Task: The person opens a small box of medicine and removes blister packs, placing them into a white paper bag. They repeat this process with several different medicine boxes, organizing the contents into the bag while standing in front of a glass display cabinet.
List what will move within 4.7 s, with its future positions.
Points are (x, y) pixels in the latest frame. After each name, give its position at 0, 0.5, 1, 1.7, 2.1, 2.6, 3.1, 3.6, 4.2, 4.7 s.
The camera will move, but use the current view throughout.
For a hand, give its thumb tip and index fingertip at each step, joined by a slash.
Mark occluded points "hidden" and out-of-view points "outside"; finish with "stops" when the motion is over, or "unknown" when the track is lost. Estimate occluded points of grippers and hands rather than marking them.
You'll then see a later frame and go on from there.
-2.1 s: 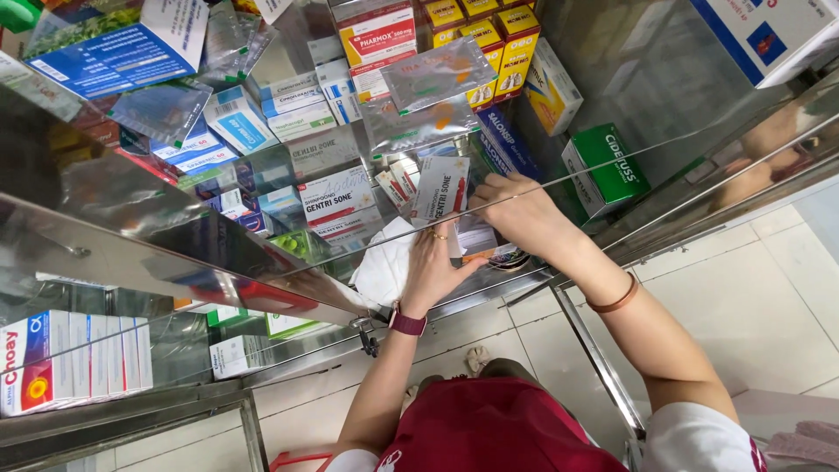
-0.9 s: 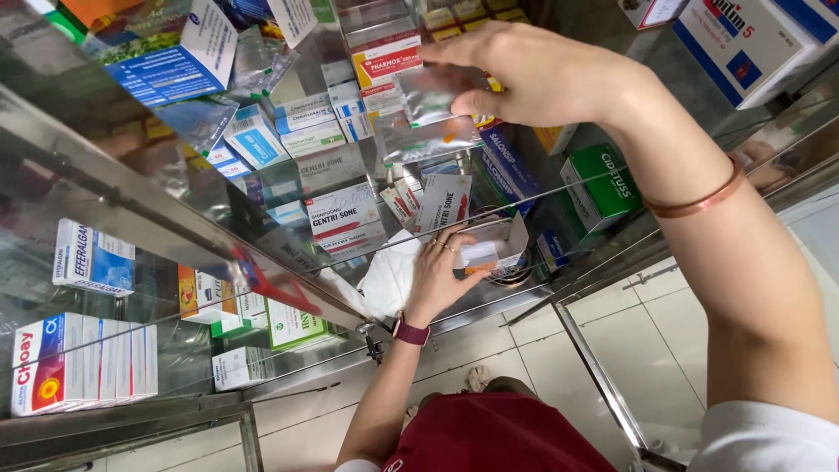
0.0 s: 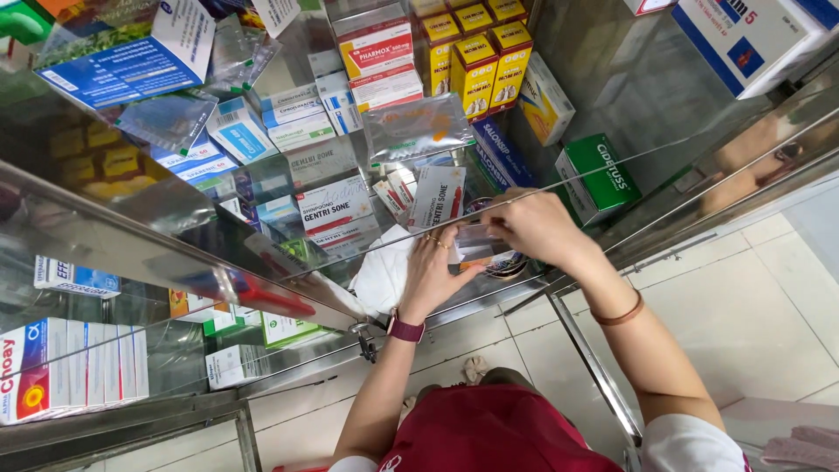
small open white and orange medicine box: (475, 248) (475, 248) (479, 248) (483, 246) (481, 248) (475, 247) (475, 247) (461, 247) (482, 237) (486, 235)
silver foil pouch with orange pills: (418, 128) (418, 128) (418, 128) (481, 234) (480, 240) (474, 242) hidden hidden hidden hidden
silver foil pouch with green edge: (166, 119) (166, 119) (166, 119) (166, 119) (166, 119) (166, 119) (166, 119) (166, 119) (166, 119) (204, 118)
left hand: (484, 268)/(460, 223) (481, 266)/(465, 231) (479, 267)/(468, 238) (482, 266)/(464, 224) (485, 269)/(452, 219) (483, 268)/(453, 218) (482, 268)/(462, 228) (474, 267)/(464, 237) stops
right hand: (493, 231)/(490, 225) (482, 232)/(484, 215) (520, 263)/(521, 245) (498, 228)/(508, 218) (495, 233)/(495, 223) (479, 233)/(481, 230) (480, 239)/(484, 221) (484, 349)/(466, 296) (168, 88)/(138, 34) (204, 154)/(196, 85)

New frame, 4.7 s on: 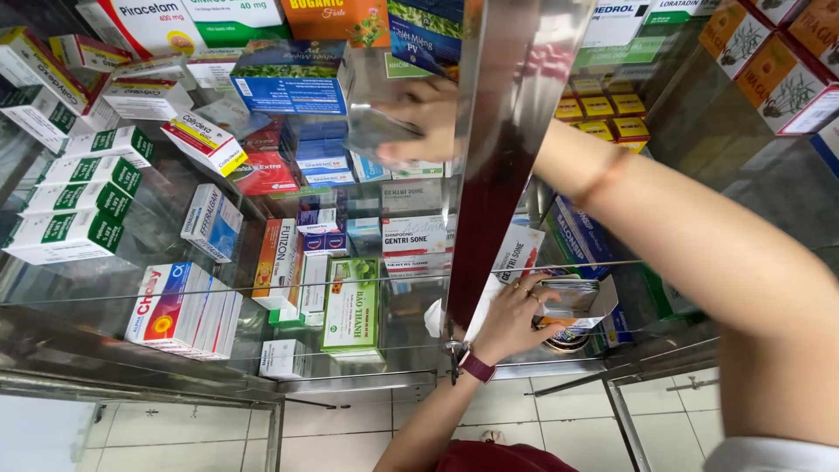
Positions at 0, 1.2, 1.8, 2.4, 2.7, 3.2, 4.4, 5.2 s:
small open white and orange medicine box: (574, 302) (562, 311) (559, 311) (566, 303) (571, 306) (570, 305) (553, 306) (566, 307)
silver foil pouch with green edge: (380, 132) (614, 316) (556, 308) hidden hidden hidden hidden hidden
silver foil pouch: hidden (660, 160) (660, 160) (660, 160) (660, 160) (637, 200) (559, 303) hidden
left hand: (562, 329)/(552, 302) (561, 331)/(555, 296) (564, 330)/(551, 287) (559, 329)/(553, 303) (559, 330)/(554, 304) (556, 330)/(553, 306) (554, 327)/(538, 283) (556, 329)/(549, 306)
right hand: (384, 162)/(384, 106) (632, 324)/(627, 294) (572, 309)/(574, 297) (601, 384)/(611, 356) (669, 198)/(675, 143) (631, 260)/(630, 184) (575, 298)/(569, 290) (652, 310)/(681, 293)

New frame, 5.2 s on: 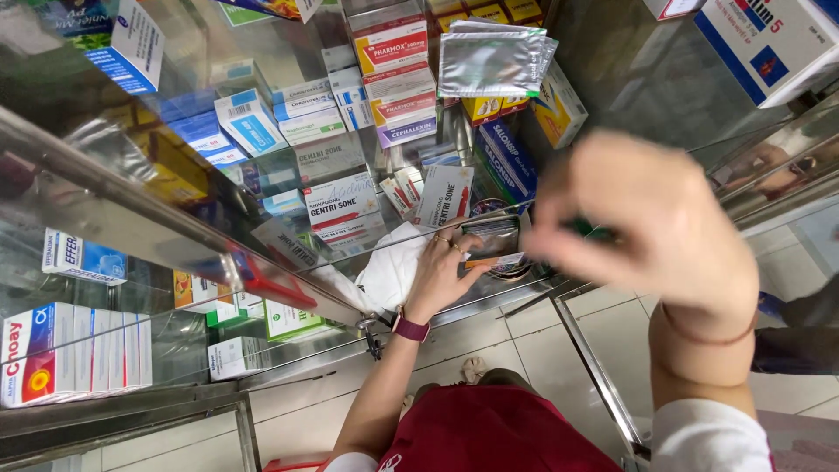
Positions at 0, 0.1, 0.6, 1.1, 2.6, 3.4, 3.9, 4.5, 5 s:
silver foil pouch: (490, 64) (490, 64) (490, 55) (493, 243) hidden hidden hidden hidden hidden
silver foil pouch: hidden hidden hidden (489, 56) (489, 56) (492, 52) (500, 239) (482, 241) (491, 237)
left hand: (488, 267)/(476, 246) (486, 267)/(476, 244) (487, 268)/(476, 247) (488, 266)/(463, 230) (484, 267)/(484, 252) (483, 265)/(482, 252) (478, 264)/(457, 222) (481, 264)/(459, 223) (488, 266)/(468, 224)
right hand: (529, 244)/(552, 219) (507, 155)/(535, 119) (558, 92)/(522, 48) (519, 238)/(519, 230) (498, 253)/(506, 229) (530, 72)/(521, 42) (515, 232)/(511, 218) (500, 246)/(497, 235) (498, 249)/(510, 239)

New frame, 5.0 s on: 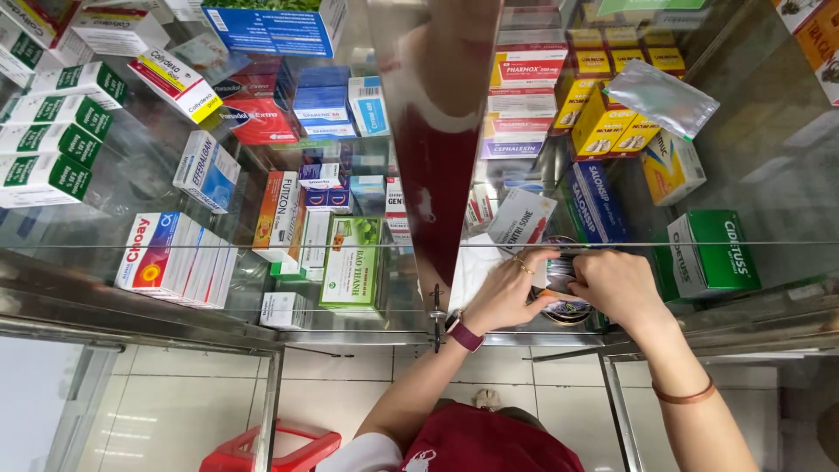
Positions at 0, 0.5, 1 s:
small open white and orange medicine box: (558, 277) (559, 276) (578, 276)
right hand: (572, 287)/(587, 280) (568, 286)/(584, 282) (636, 207)/(692, 101)

